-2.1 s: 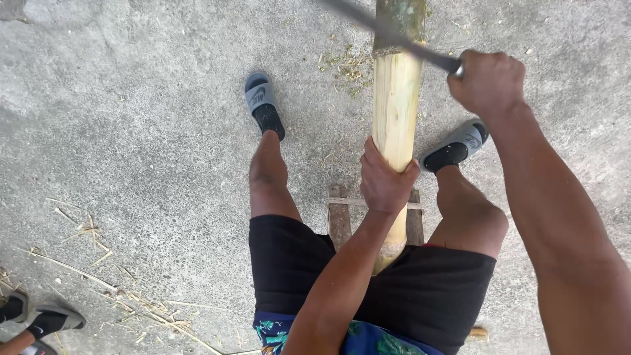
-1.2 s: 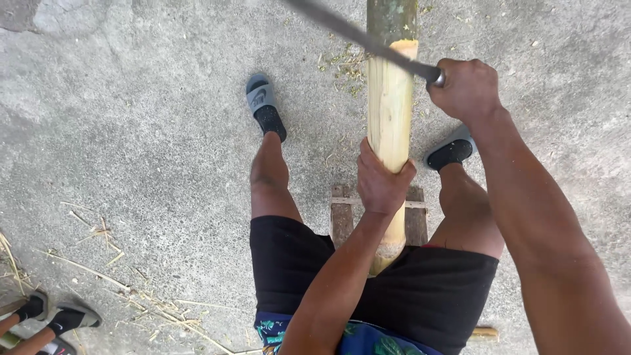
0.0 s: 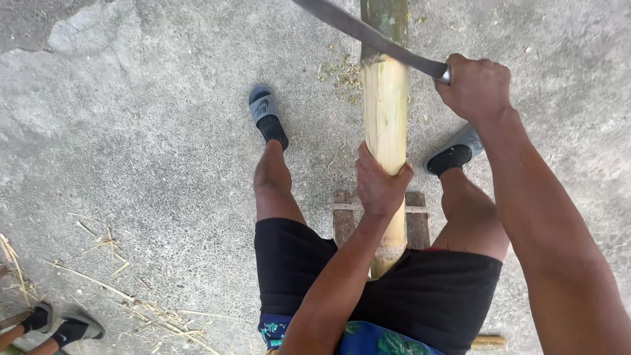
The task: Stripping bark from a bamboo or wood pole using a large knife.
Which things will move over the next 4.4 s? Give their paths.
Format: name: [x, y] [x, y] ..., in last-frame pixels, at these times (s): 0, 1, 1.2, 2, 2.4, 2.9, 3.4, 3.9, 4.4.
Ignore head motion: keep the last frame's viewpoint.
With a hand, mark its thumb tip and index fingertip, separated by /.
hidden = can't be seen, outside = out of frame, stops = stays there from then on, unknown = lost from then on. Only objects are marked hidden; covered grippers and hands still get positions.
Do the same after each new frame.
large knife with dark handle: [392, 49] [402, 87] [401, 73] [409, 69] [399, 128] [403, 83] [405, 100] [407, 120] [410, 110]
left hand: [406, 169]/[360, 145] [337, 90]/[325, 105] [334, 84]/[325, 96] [342, 71]/[330, 80] [341, 107]/[329, 120] [334, 82]/[326, 94] [337, 89]/[328, 99] [336, 112]/[332, 117] [346, 101]/[333, 115]
right hand: [439, 82]/[453, 76] [435, 64]/[466, 80] [445, 52]/[463, 65] [458, 40]/[478, 65] [441, 100]/[460, 117] [453, 71]/[473, 91] [451, 79]/[472, 97] [448, 102]/[474, 121] [444, 94]/[475, 105]

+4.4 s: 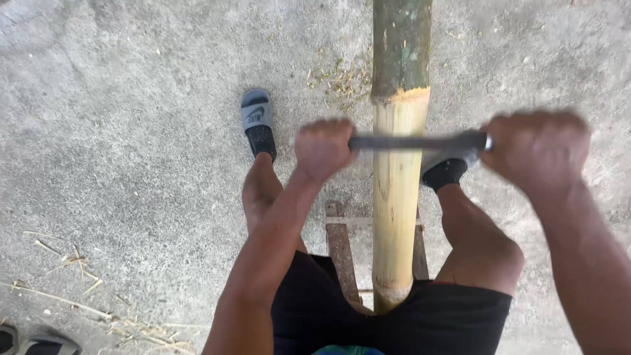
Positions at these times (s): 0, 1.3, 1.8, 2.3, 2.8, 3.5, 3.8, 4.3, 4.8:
large knife with dark handle: [432, 143] [422, 100] [413, 162] [405, 159] [411, 135] [415, 233] [419, 212] [436, 65] [440, 84]
left hand: [358, 126]/[343, 140] [337, 77]/[332, 83] [340, 143]/[335, 148] [338, 143]/[333, 151] [340, 120]/[331, 129] [363, 238]/[352, 224] [377, 215]/[355, 204] [385, 77]/[352, 75] [389, 99]/[353, 97]
right hand: [472, 129]/[508, 145] [481, 95]/[490, 114] [454, 154]/[471, 170] [452, 152]/[458, 160] [465, 125]/[474, 142] [451, 226]/[469, 227] [432, 219]/[435, 213] [429, 74]/[463, 76] [427, 97]/[465, 94]

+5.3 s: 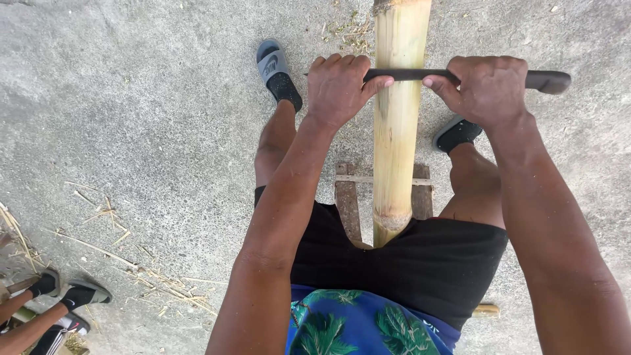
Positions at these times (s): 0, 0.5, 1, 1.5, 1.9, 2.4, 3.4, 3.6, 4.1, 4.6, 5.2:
large knife with dark handle: [436, 76] [428, 123] [432, 108] [431, 87] [426, 164] [435, 59] [437, 115] [442, 27] [439, 16] [414, 15] [428, 142]
left hand: [394, 84]/[360, 80] [390, 129]/[358, 129] [391, 115]/[355, 117] [390, 94]/[356, 93] [387, 170]/[356, 170] [402, 67]/[365, 60] [386, 126]/[351, 125] [384, 47]/[349, 45] [387, 36]/[363, 13] [384, 35]/[362, 12] [384, 154]/[353, 154]
right hand: [425, 84]/[465, 93] [418, 128]/[453, 139] [426, 110]/[455, 125] [426, 95]/[447, 93] [415, 164]/[437, 167] [441, 65]/[458, 78] [424, 118]/[451, 126] [439, 61]/[466, 64] [435, 43]/[461, 25] [437, 25]/[453, 8] [419, 142]/[445, 150]

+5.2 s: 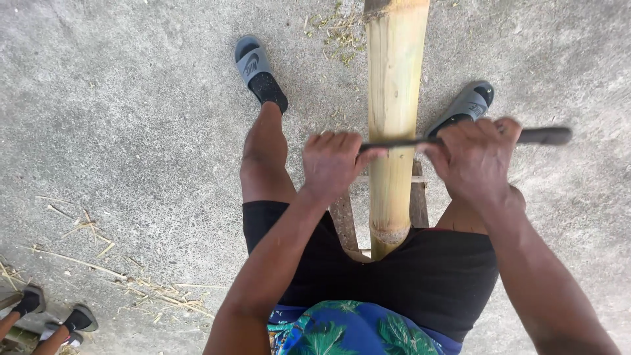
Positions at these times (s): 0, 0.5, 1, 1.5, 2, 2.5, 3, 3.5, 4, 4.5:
large knife with dark handle: [431, 141] [441, 24] [427, 189] [432, 19] [430, 122] [427, 202] [429, 135] [427, 160] [430, 177] [431, 178]
left hand: [386, 156]/[352, 156] [396, 37]/[356, 30] [392, 200]/[358, 201] [398, 34]/[359, 12] [389, 132]/[353, 130] [388, 211]/[359, 209] [379, 144]/[348, 139] [379, 170]/[349, 170] [385, 185]/[355, 183] [384, 186]/[356, 183]
right hand: [421, 141]/[448, 147] [442, 40]/[465, 44] [420, 193]/[440, 190] [431, 46]/[453, 57] [416, 124]/[444, 130] [418, 205]/[437, 201] [415, 139]/[441, 141] [412, 166]/[438, 172] [417, 176]/[441, 180] [415, 180]/[439, 181]

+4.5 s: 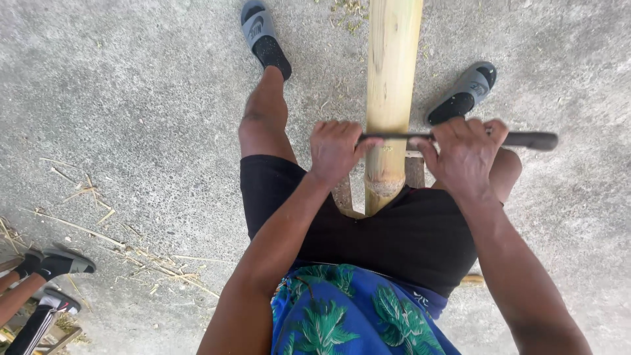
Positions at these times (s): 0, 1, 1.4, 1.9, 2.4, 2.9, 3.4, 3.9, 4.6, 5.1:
large knife with dark handle: [430, 137] [418, 160] [422, 88] [418, 131] [420, 158] [426, 102] [422, 128] [428, 84] [427, 104] [423, 125]
left hand: [383, 144]/[356, 143] [381, 170]/[353, 167] [385, 102]/[351, 100] [377, 142]/[346, 144] [378, 167]/[347, 168] [369, 114]/[342, 115] [370, 142]/[344, 146] [376, 100]/[345, 101] [380, 115]/[348, 117] unknown
right hand: [414, 139]/[438, 142] [408, 161]/[425, 157] [413, 96]/[436, 100] [406, 132]/[430, 136] [406, 160]/[426, 159] [401, 110]/[430, 116] [397, 132]/[424, 136] [414, 97]/[439, 98] [418, 110]/[440, 112] unknown

